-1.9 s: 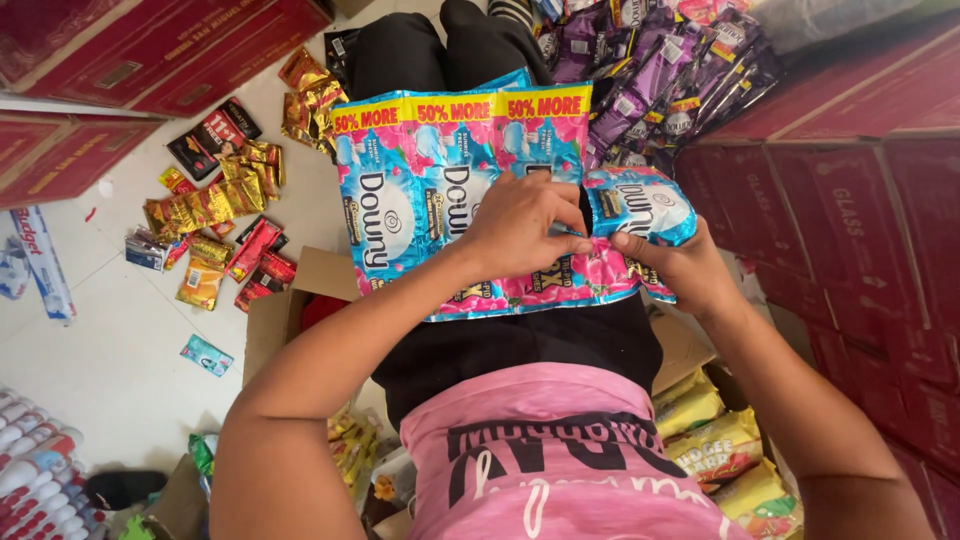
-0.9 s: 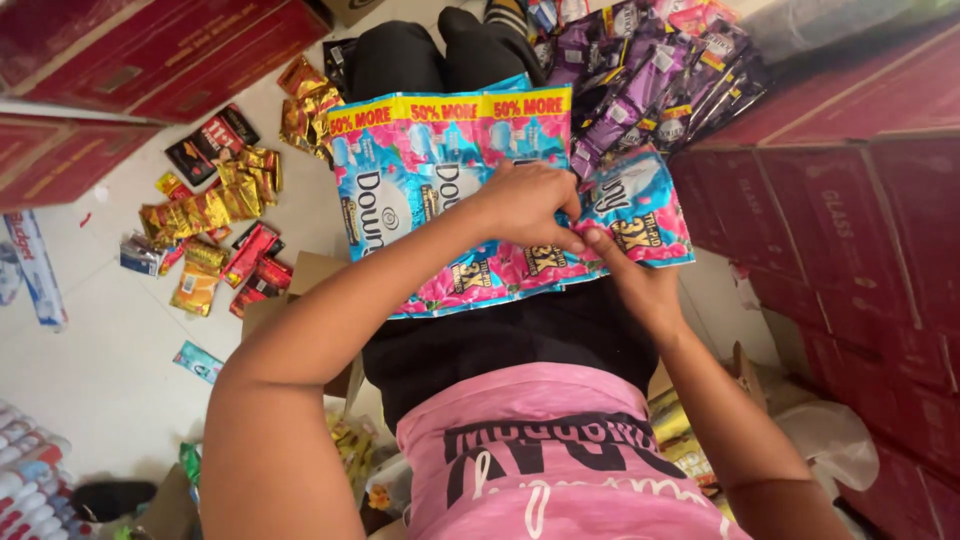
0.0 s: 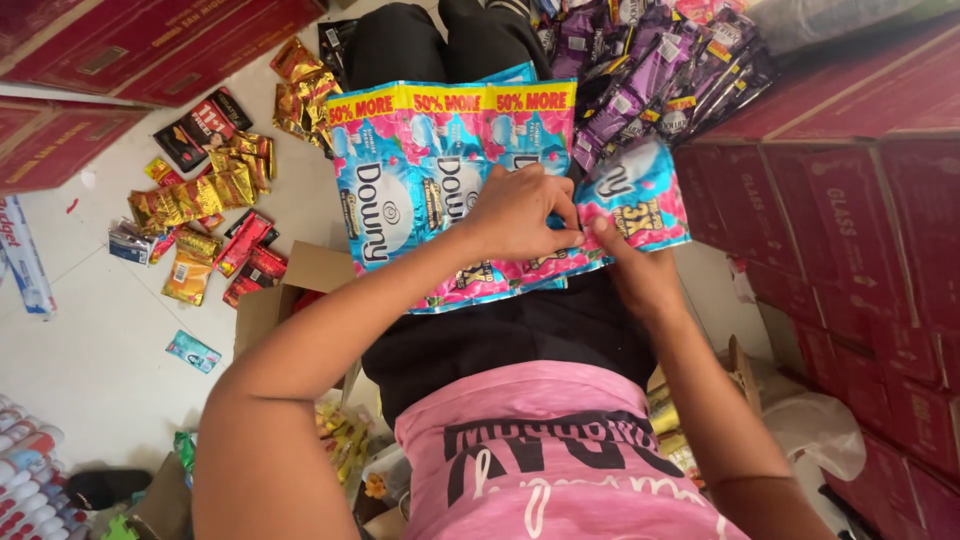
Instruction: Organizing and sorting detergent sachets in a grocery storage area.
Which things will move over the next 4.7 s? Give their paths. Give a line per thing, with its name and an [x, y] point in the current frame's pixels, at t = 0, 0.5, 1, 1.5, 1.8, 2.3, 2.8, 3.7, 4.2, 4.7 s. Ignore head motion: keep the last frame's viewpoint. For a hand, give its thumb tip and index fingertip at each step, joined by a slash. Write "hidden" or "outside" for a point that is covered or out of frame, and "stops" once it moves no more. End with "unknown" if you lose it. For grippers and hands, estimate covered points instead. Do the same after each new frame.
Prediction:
blue and pink Downy sachet strip: [435, 192] [439, 193] [441, 192] [432, 196] [425, 195] [476, 191] [476, 191] hidden hidden hidden
blue and pink Downy sachet: [633, 202] [637, 216] [646, 209] [642, 203] [729, 178] [699, 182] [635, 107] hidden hidden outside
left hand: [579, 246]/[566, 236] [576, 264]/[566, 238] [596, 244]/[578, 235] [588, 263]/[568, 244] [571, 258]/[554, 245] [651, 122]/[672, 134] [637, 102]/[633, 58] unknown
right hand: [606, 221]/[617, 197] [586, 243]/[599, 227] [612, 216]/[620, 199] [602, 230]/[614, 208] [703, 180]/[714, 170] [677, 239]/[694, 190] [668, 166]/[654, 145] [533, 235]/[522, 225] unknown

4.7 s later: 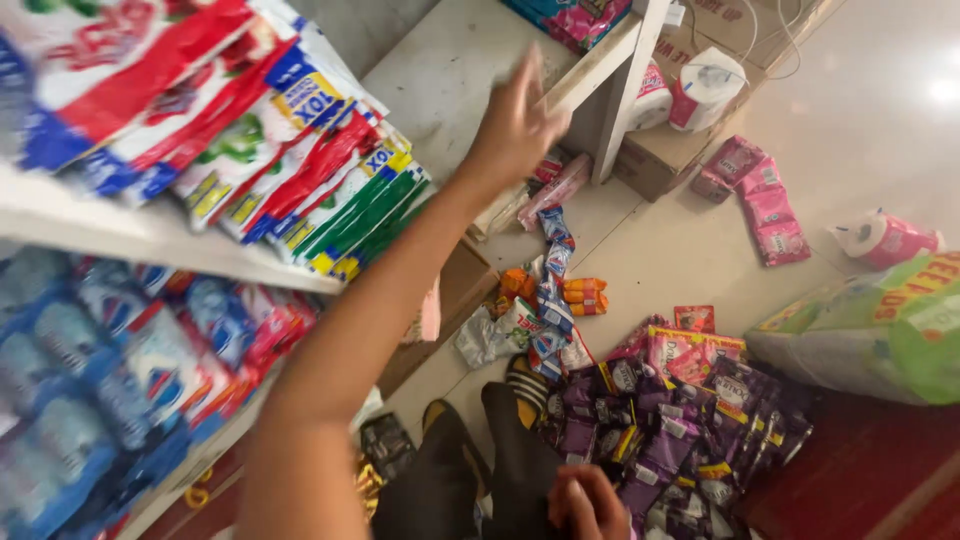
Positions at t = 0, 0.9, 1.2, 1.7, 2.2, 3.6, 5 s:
left hand: [567, 116]/[536, 45] outside outside [440, 521]/[430, 492] outside outside outside
right hand: [573, 483]/[563, 475] outside outside/[623, 501] outside/[555, 496] outside outside/[536, 523] outside

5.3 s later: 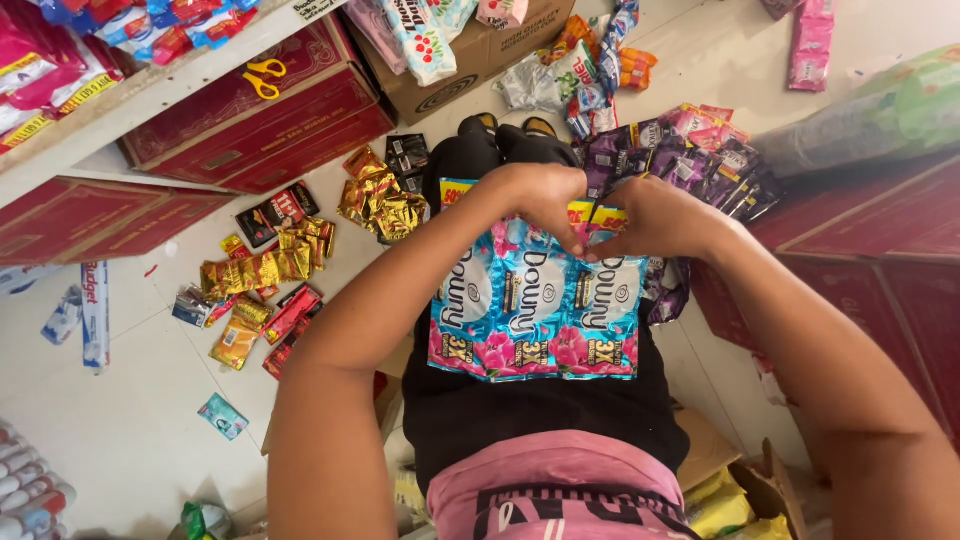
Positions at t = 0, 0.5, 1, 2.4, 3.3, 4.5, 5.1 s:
blue and pink Downy sachet: [606, 291] [605, 294] [610, 296] [620, 281] [637, 265] [622, 295] [626, 318]
left hand: [573, 255]/[574, 219] [580, 263]/[571, 229] [576, 243]/[583, 228] [573, 241]/[577, 227] [573, 293]/[573, 245] [580, 261]/[581, 250] [578, 298]/[571, 255]
right hand: [594, 262]/[614, 229] [589, 264]/[608, 236] [602, 251]/[596, 241] [634, 239]/[619, 233] [645, 246]/[636, 220] [601, 265]/[608, 251] [595, 300]/[601, 269]

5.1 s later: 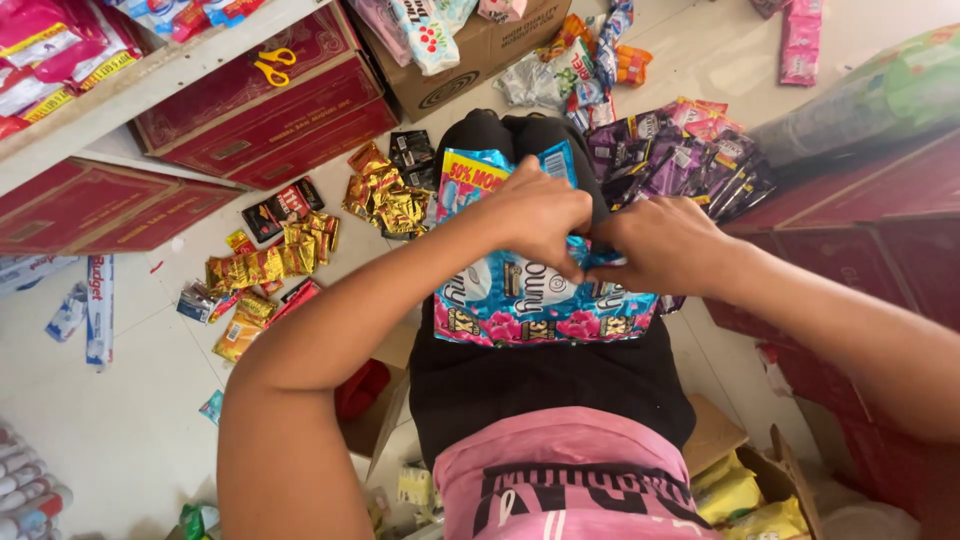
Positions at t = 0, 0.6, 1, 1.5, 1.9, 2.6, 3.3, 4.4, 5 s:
blue and pink Downy sachet strip: [507, 270] [505, 269] [502, 274] [502, 279] [503, 275] [500, 276] [490, 276] [481, 249] [479, 254]
blue and pink Downy sachet: [622, 300] [615, 295] [604, 299] [604, 302] [603, 279] [599, 275] [615, 299] [611, 301] [609, 315]
left hand: [575, 282]/[568, 241] [574, 273]/[573, 250] [559, 288]/[564, 255] [564, 282]/[565, 254] [561, 269]/[561, 256] [548, 268]/[559, 260] [556, 300]/[560, 273] [560, 310]/[565, 280] [558, 327]/[561, 300]
right hand: [592, 282]/[597, 254] [603, 277]/[600, 260] [590, 307]/[606, 269] [590, 293]/[598, 266] [589, 277]/[603, 259] [581, 316]/[565, 255] [584, 308]/[576, 289] [582, 310]/[579, 292] [580, 338]/[578, 302]

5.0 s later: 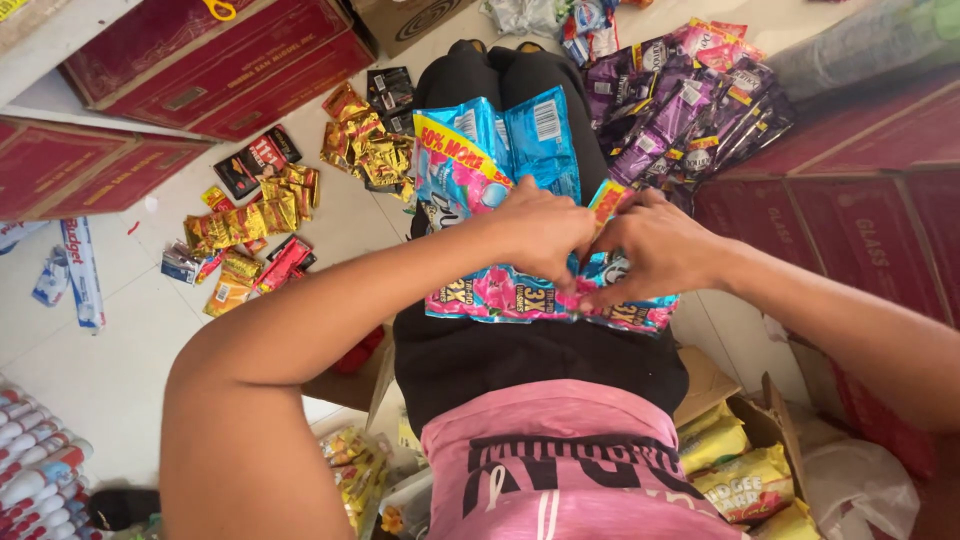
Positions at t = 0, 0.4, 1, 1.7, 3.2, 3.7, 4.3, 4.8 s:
blue and pink Downy sachet strip: [480, 218] [480, 221] [476, 223] [478, 225] [484, 235] [493, 238] [465, 229] [570, 224]
blue and pink Downy sachet: [624, 282] [628, 288] [618, 274] [629, 296] [653, 295] [660, 302] [737, 276] [751, 101]
left hand: [567, 295]/[571, 266] [566, 297]/[574, 269] [568, 293]/[567, 279] [559, 323]/[565, 292] [585, 308]/[586, 276] [580, 337]/[582, 310] [549, 320]/[554, 308] [647, 306]/[678, 247]
right hand: [591, 307]/[590, 267] [595, 295]/[588, 276] [605, 298]/[593, 286] [583, 324]/[578, 311] [621, 307]/[621, 295] [612, 341]/[603, 328] [717, 300]/[707, 290] [846, 123]/[831, 128]

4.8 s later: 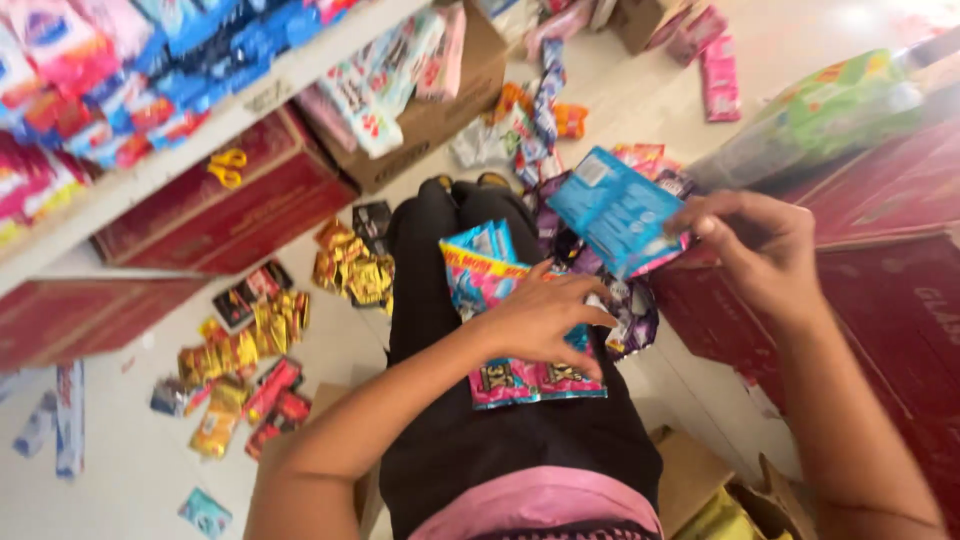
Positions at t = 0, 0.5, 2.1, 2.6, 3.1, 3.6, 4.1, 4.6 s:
blue and pink Downy sachet strip: [513, 318] [502, 322] hidden hidden hidden [510, 312] [471, 359] [466, 414]
blue and pink Downy sachet: [622, 213] [685, 228] outside outside outside hidden hidden hidden
left hand: [589, 384]/[608, 327] [560, 344]/[558, 279] outside unknown
right hand: [691, 224]/[685, 226] [758, 170]/[759, 167] unknown

